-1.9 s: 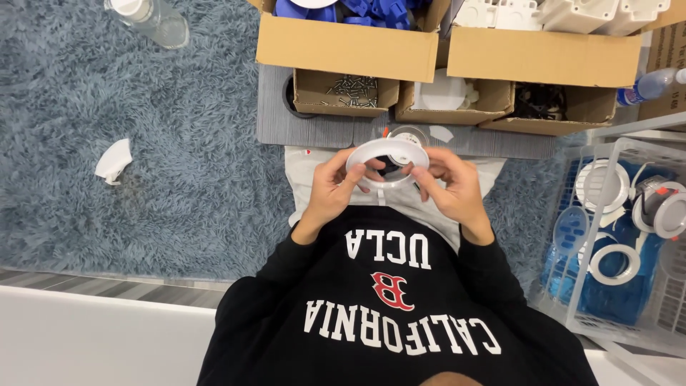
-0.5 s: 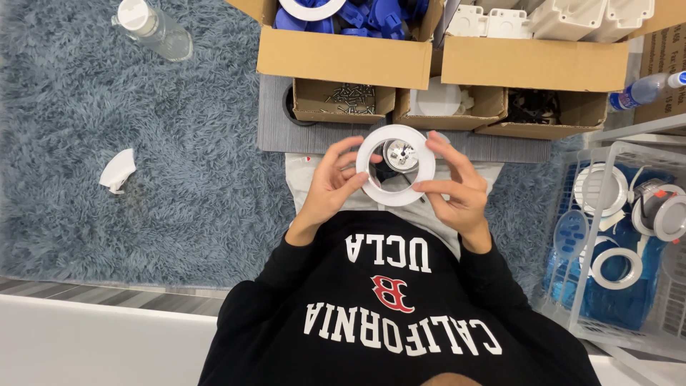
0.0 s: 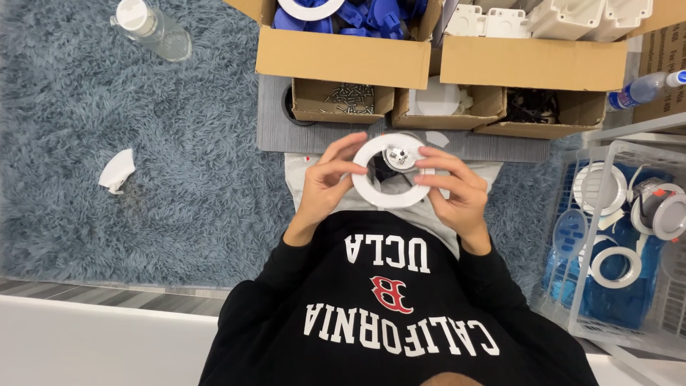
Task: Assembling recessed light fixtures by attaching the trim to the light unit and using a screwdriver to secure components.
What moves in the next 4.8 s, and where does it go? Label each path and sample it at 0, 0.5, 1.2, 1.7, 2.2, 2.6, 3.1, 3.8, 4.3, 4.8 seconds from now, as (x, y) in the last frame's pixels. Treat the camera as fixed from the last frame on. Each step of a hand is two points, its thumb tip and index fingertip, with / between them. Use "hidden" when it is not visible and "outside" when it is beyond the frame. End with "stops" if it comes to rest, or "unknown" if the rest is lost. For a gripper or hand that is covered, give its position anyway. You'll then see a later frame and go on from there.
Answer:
orange-handled screwdriver: hidden hidden hidden (414, 191) (422, 197) (428, 201) (435, 206) (515, 174) (484, 146) (462, 144)
left hand: (363, 175)/(366, 170) (364, 179)/(365, 180) (368, 170)/(366, 154) (309, 52)/(304, 38) unknown
right hand: (421, 173)/(414, 179) (423, 177)/(433, 148) (421, 173)/(425, 162) (408, 203)/(407, 185) (386, 180)/(393, 162) (386, 179)/(396, 172) (415, 204)/(417, 195) (529, 180)/(584, 170) (499, 150)/(552, 131) (475, 150)/(494, 142)

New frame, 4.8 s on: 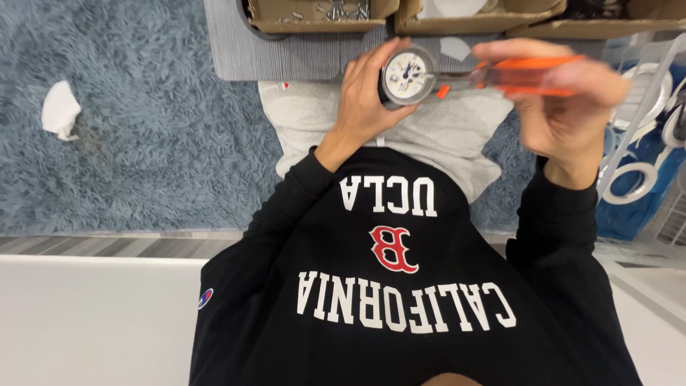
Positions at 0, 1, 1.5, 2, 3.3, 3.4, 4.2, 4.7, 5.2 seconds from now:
round metal light housing with orange clips: (408, 75) (407, 72) (411, 76) (411, 77) (407, 75) (406, 75) (407, 73) (401, 82) (406, 125)
orange-handled screwdriver: (498, 75) (490, 56) (513, 66) (490, 53) (445, 63) (449, 58) (518, 146) (416, 149) (418, 153)
left hand: (423, 99)/(394, 44) (423, 98)/(394, 39) (426, 101)/(394, 42) (425, 98)/(394, 43) (421, 98)/(395, 35) (420, 99)/(395, 36) (421, 98)/(402, 46) (421, 111)/(391, 39) (420, 143)/(423, 102)
right hand: (515, 82)/(552, 78) (481, 62)/(574, 15) (521, 71)/(655, 52) (494, 56)/(596, 15) (429, 80)/(469, 42) (427, 71)/(475, 21) (515, 151)/(562, 149) (402, 159)/(390, 139) (413, 157)/(436, 97)

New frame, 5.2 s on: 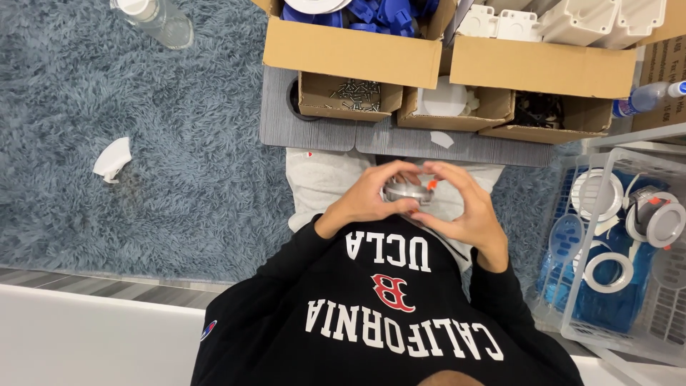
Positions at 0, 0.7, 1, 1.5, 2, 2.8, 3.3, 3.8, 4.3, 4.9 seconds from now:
round metal light housing with orange clips: (407, 192) (418, 187) (423, 179) (420, 173) (415, 184) (421, 179) (411, 178) stops
left hand: (418, 204)/(421, 173) (416, 203)/(417, 178) (418, 201)/(414, 177) (414, 191)/(409, 177) (411, 203)/(412, 179) (409, 200)/(407, 165) (394, 184)/(398, 171) (401, 192)/(397, 155) (398, 187)/(400, 169) (397, 189)/(393, 145)
right hand: (413, 214)/(431, 167) (424, 192)/(446, 173) (429, 179)/(453, 166) (426, 174)/(447, 179) (422, 191)/(440, 160) (432, 182)/(443, 165) (418, 192)/(435, 170) (433, 177)/(437, 179) (422, 195)/(434, 174) (428, 189)/(440, 175)

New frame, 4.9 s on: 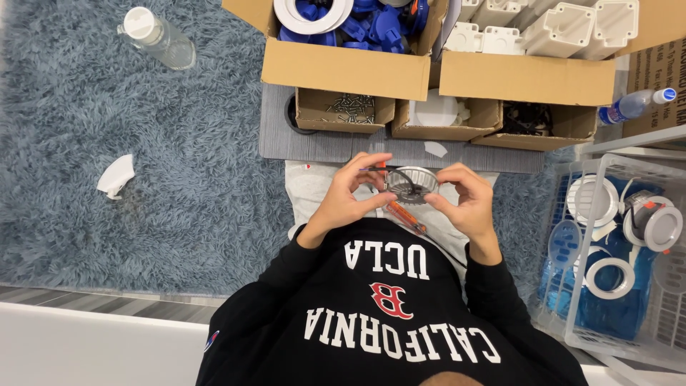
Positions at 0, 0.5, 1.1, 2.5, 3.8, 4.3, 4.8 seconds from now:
round metal light housing with orange clips: (411, 183) (409, 183) (405, 189) (411, 151) hidden hidden (411, 32)
left hand: (393, 196)/(388, 153) (394, 199)/(373, 177) (393, 197)/(385, 160) (396, 152)/(404, 133) (421, 158)/(423, 144) (440, 263)/(456, 240) (433, 254)/(445, 236)
right hand: (423, 195)/(435, 182) (422, 188)/(440, 189) (416, 193)/(427, 179) (432, 184)/(447, 156) (627, 247)/(632, 238) unknown

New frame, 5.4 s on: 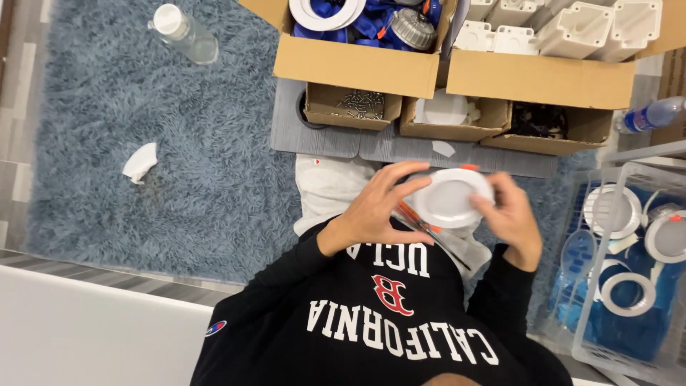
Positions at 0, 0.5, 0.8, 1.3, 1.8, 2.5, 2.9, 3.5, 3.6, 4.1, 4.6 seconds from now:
white trim ring: (452, 198) (417, 193) (413, 197) (409, 188) (397, 174) (345, 162) (331, 161) (365, 176) (374, 166) (374, 184) (342, 157)
round metal light housing with orange clips: hidden hidden (431, 211) (428, 197) (415, 182) (432, 176) (410, 162) (412, 154) stops
frosted diffuser disc: (452, 198) (414, 193) (410, 199) (405, 189) (395, 175) (350, 166) (333, 164) (368, 180) (381, 194) (401, 225) (415, 227)
left hand: (435, 242)/(435, 177) (416, 216)/(435, 172) (420, 225)/(428, 171) (427, 228)/(407, 156) (402, 205)/(401, 145) (327, 158)/(347, 139) (312, 155)/(324, 140) (348, 168)/(368, 163) (359, 172)/(379, 172) (361, 191)/(374, 191) (332, 166)/(342, 174)
right hand: (474, 198)/(482, 187) (424, 187)/(429, 179) (442, 179)/(424, 162) (429, 182)/(414, 159) (425, 182)/(419, 159) (431, 192)/(446, 154) (403, 181)/(424, 163) (420, 187)/(439, 161) (415, 201)/(429, 172) (379, 235)/(378, 217) (405, 229)/(394, 216)

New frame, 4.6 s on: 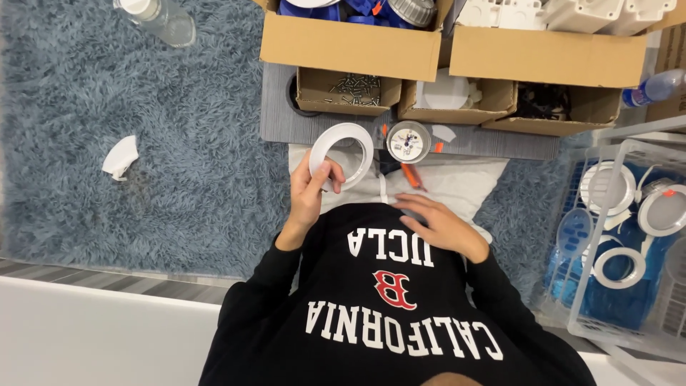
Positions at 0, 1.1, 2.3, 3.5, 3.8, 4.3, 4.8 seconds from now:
white trim ring: (341, 157) (383, 165) (406, 172) (349, 86) hidden hidden hidden
frosted diffuser disc: (413, 217) (448, 93) stops
left hand: (326, 160)/(337, 167) (370, 182)/(379, 166) (373, 172)/(376, 172) (312, 101)/(309, 87) (260, 51)/(248, 35) (283, 54)/(271, 54) unknown
right hand: (403, 220)/(392, 206) (434, 165)/(442, 134) (437, 168)/(437, 170) (429, 174)/(428, 166) (411, 194)/(407, 181) (387, 181)/(391, 165) (386, 170)/(386, 160)

